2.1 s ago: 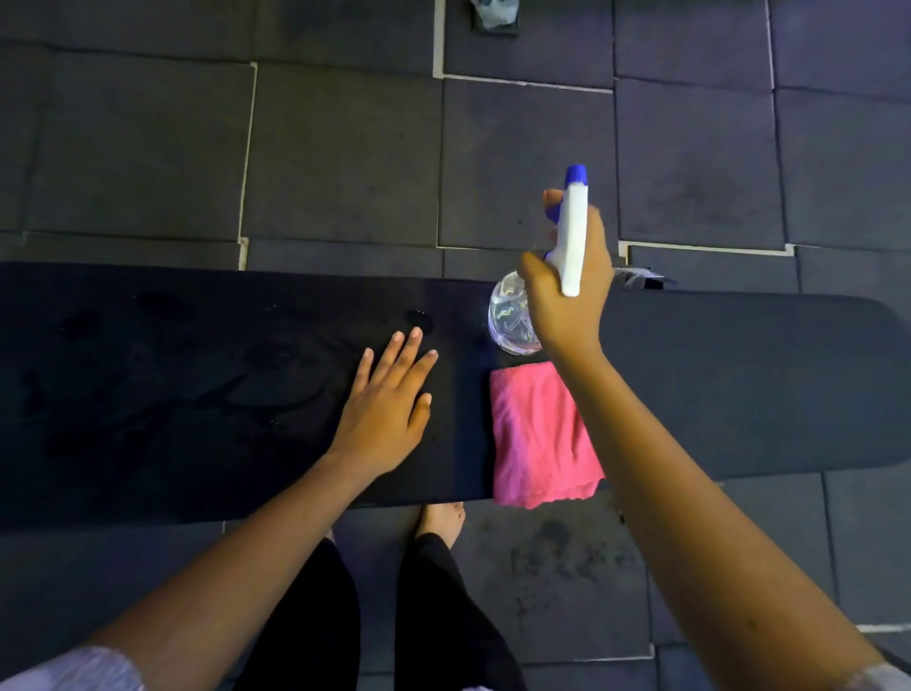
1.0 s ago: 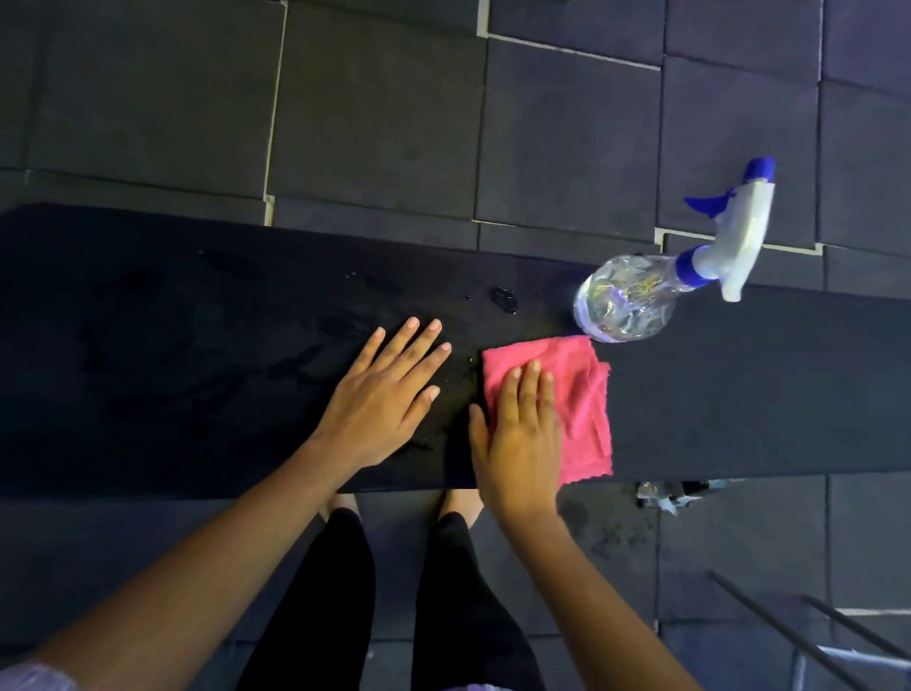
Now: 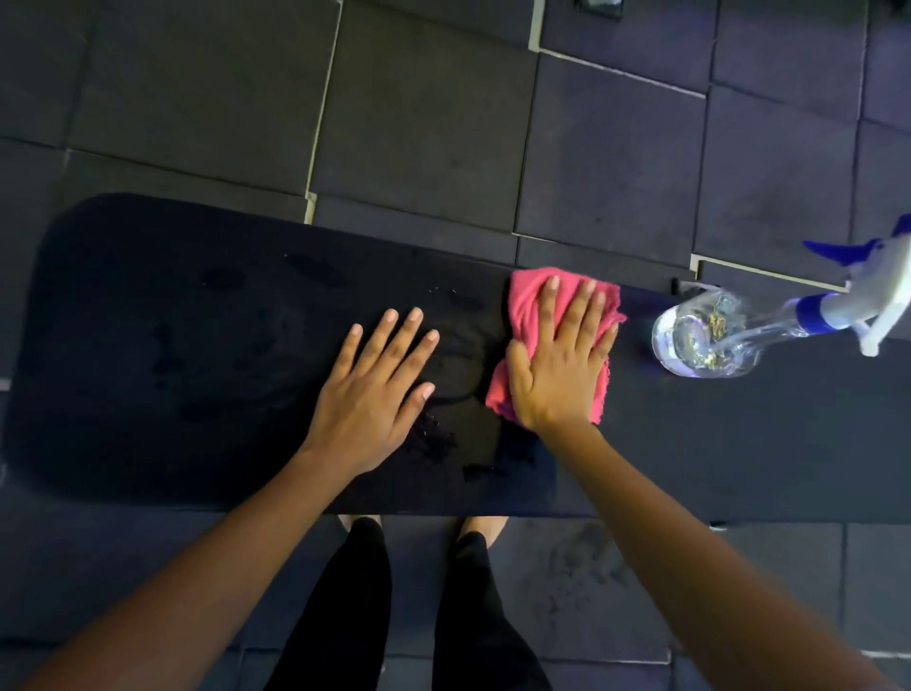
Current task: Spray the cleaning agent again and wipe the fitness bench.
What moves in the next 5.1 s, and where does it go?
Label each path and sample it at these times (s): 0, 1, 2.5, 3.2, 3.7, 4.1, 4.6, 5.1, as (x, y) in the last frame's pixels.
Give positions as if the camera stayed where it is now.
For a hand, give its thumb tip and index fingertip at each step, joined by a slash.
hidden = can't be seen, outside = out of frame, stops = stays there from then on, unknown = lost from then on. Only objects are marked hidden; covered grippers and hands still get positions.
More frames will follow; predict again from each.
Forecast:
pink towel: (557, 345) (372, 297) (51, 292) (89, 472) (187, 369) (196, 374) (307, 490) (355, 385)
left hand: (424, 386)/(425, 333) (270, 350)/(254, 296) (34, 417)/(12, 376) outside (91, 427)/(76, 378) (120, 428)/(105, 380) (191, 422)/(186, 374) (269, 409)/(253, 365)
right hand: (518, 340)/(556, 287) (350, 297)/(384, 232) (75, 312)/(53, 231) (174, 499)/(100, 499) (289, 339)/(216, 341) (192, 406)/(182, 362) (314, 521)/(301, 501) (320, 413)/(308, 339)

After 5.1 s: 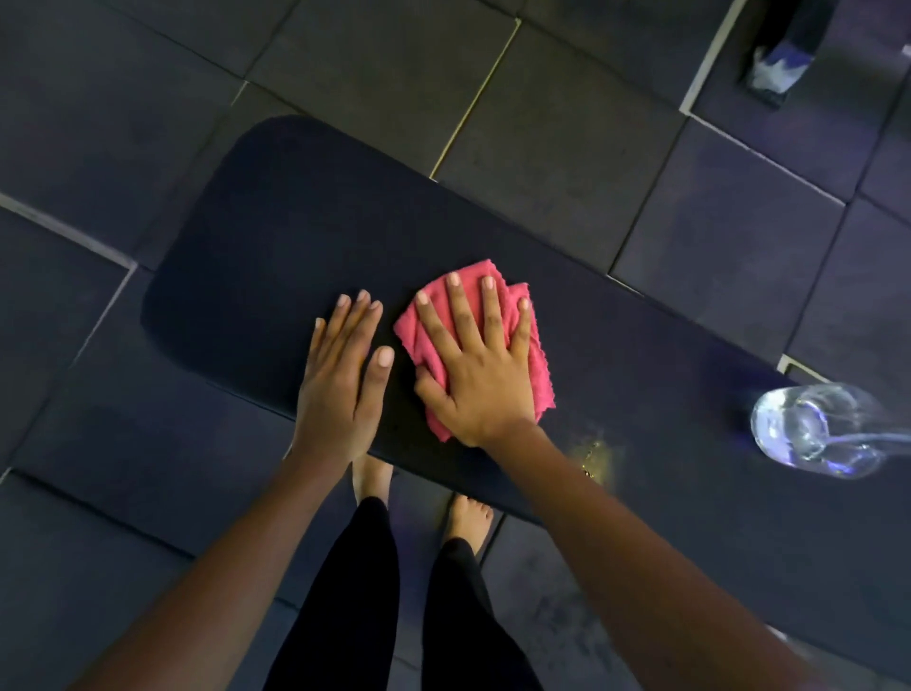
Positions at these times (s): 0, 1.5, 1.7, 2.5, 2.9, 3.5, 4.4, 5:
pink towel: (474, 349) (509, 458) (420, 418) (270, 410) (326, 349) (328, 231) (518, 384) (586, 508)
left hand: (386, 344)/(375, 303) (428, 370)/(423, 328) (357, 372)/(356, 332) (194, 359)/(198, 323) (185, 360)/(191, 323) (211, 320)/(217, 281) (404, 350)/(402, 304) (524, 423)/(510, 379)
right hand: (417, 368)/(428, 297) (471, 456)/(508, 405) (396, 418)/(416, 357) (259, 410)/(258, 359) (285, 366)/(303, 306) (339, 212)/(303, 169) (550, 381)/(517, 328) (590, 523)/(549, 462)

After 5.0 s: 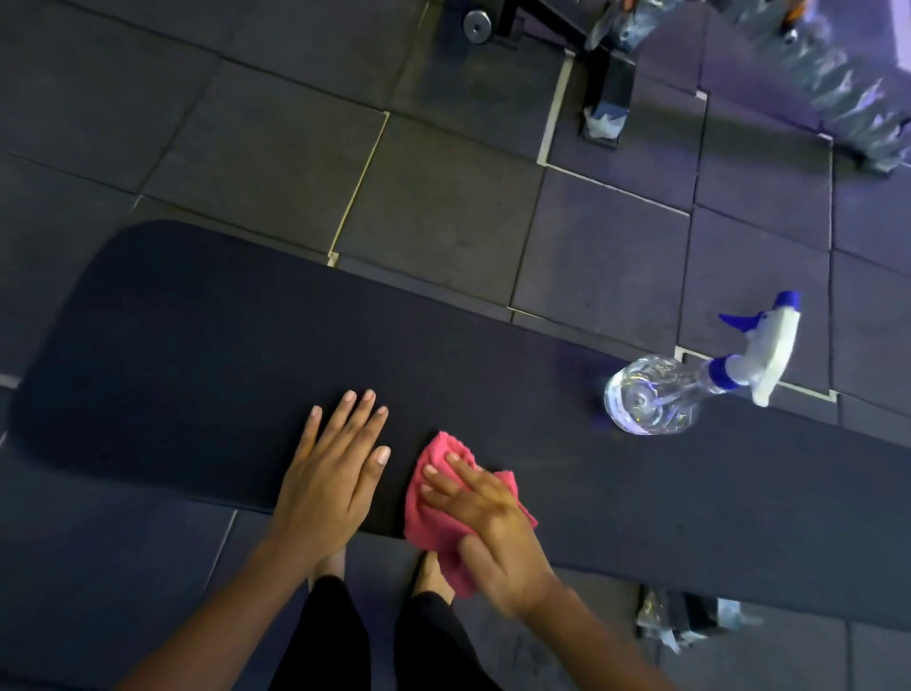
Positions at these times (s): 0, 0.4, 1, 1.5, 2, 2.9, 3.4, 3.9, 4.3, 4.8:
clear spray bottle with white and blue trigger: (695, 383) (695, 383) (695, 383) (695, 383) (695, 383) (695, 383) (695, 383) (695, 383) (695, 383) (662, 373)
pink towel: (458, 510) (520, 439) (497, 493) (516, 501) (503, 470) (677, 519) (570, 529) (794, 562) (678, 525) (649, 516)
left hand: (385, 443)/(382, 410) (444, 425)/(443, 391) (458, 495)/(446, 475) (480, 453)/(465, 447) (439, 423)/(452, 398) (502, 435)/(514, 412) (539, 460)/(553, 439) (595, 460)/(606, 431) (683, 413)/(671, 348) (700, 409)/(689, 361)
right hand: (459, 521)/(424, 476) (497, 458)/(488, 406) (521, 482)/(543, 447) (532, 504)/(542, 499) (421, 536)/(462, 442) (715, 503)/(688, 507) (523, 559)/(518, 508) (795, 542)/(749, 541) (626, 537)/(649, 502) (669, 514)/(717, 528)

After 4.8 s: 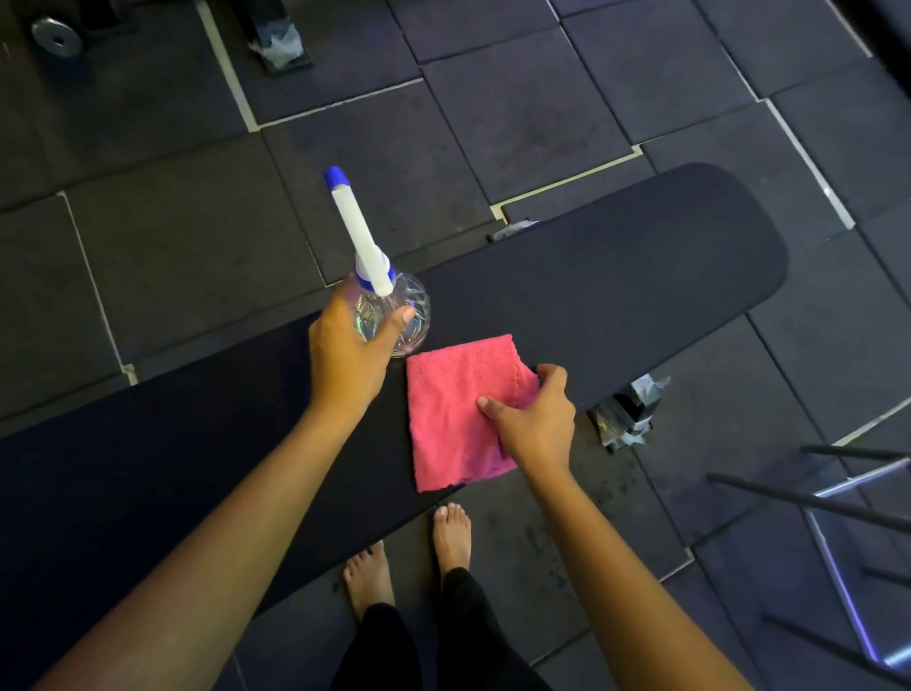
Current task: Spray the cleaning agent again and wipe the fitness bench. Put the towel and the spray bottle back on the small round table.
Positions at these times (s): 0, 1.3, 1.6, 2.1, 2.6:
clear spray bottle with white and blue trigger: (382, 289) hidden hidden hidden outside
pink towel: (467, 410) hidden hidden hidden outside

